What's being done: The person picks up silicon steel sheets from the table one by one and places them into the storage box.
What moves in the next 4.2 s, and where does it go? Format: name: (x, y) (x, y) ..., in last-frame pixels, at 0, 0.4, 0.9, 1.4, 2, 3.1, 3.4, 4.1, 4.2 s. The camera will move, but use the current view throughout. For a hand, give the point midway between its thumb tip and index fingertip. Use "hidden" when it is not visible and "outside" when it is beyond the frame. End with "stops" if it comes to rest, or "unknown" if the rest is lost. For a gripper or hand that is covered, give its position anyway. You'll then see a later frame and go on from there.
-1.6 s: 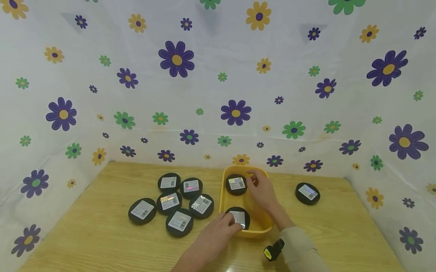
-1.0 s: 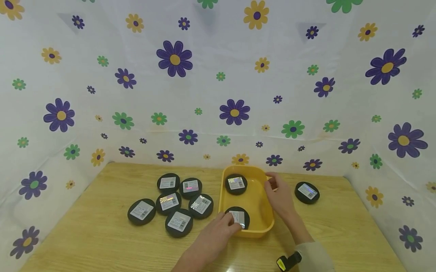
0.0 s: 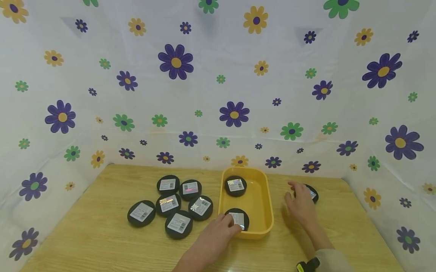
right hand: (278, 184) (287, 186) (292, 189) (292, 189) (294, 190) (294, 188) (293, 185) (294, 189) (293, 189)

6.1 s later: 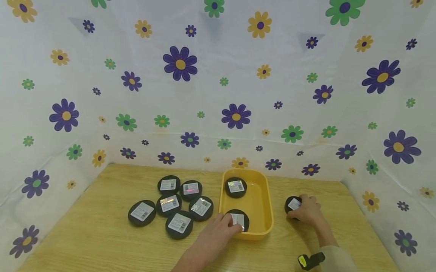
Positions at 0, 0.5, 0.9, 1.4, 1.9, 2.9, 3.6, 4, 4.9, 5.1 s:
black round disc with white label: (296, 206) (290, 199) (286, 192) (279, 189) (268, 190) (255, 198) (253, 204) stops
right hand: (283, 201) (277, 195) (274, 188) (267, 185) (257, 185) (242, 194) (241, 200) stops

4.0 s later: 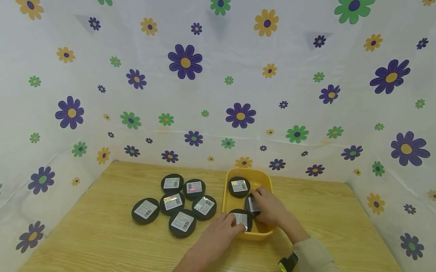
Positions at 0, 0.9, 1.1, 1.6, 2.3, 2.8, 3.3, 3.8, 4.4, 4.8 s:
right hand: (244, 200) (244, 201) (243, 202) (243, 201) (247, 199) (254, 213) (253, 227) stops

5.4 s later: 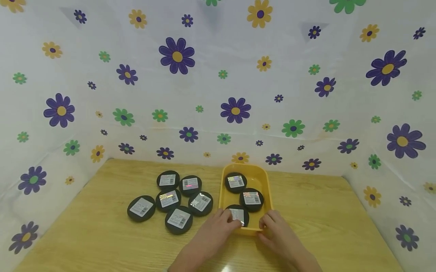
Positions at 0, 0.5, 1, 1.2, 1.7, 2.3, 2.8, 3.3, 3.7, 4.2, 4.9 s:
left hand: (227, 222) (224, 223) (219, 217) (217, 215) (204, 204) (179, 194) (157, 188) (150, 191) (148, 193) (148, 195) (148, 198)

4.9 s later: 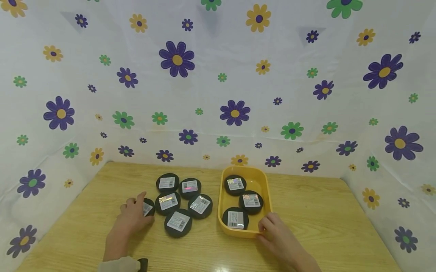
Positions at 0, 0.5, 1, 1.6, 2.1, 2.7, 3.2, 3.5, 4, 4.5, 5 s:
black round disc with white label: (143, 209) (143, 209) (143, 209) (143, 209) (143, 209) (143, 208) (144, 204) (150, 202) (163, 201) (176, 202) (189, 204)
left hand: (147, 200) (147, 200) (147, 200) (147, 200) (147, 200) (146, 199) (147, 196) (152, 194) (165, 192) (178, 192) (190, 195)

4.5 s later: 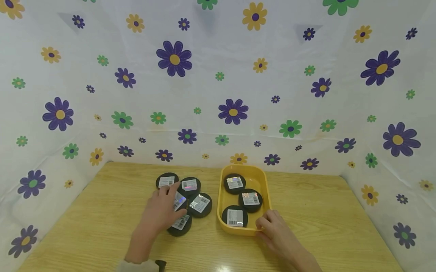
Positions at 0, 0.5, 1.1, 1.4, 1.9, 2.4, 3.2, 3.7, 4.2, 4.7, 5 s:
black round disc with white label: (175, 201) (188, 203) (198, 205) (202, 207) (210, 210) (220, 209) (235, 212) (237, 213) (236, 213) (236, 211) (236, 209)
left hand: (178, 191) (189, 194) (199, 197) (203, 199) (210, 202) (221, 202) (234, 205) stops

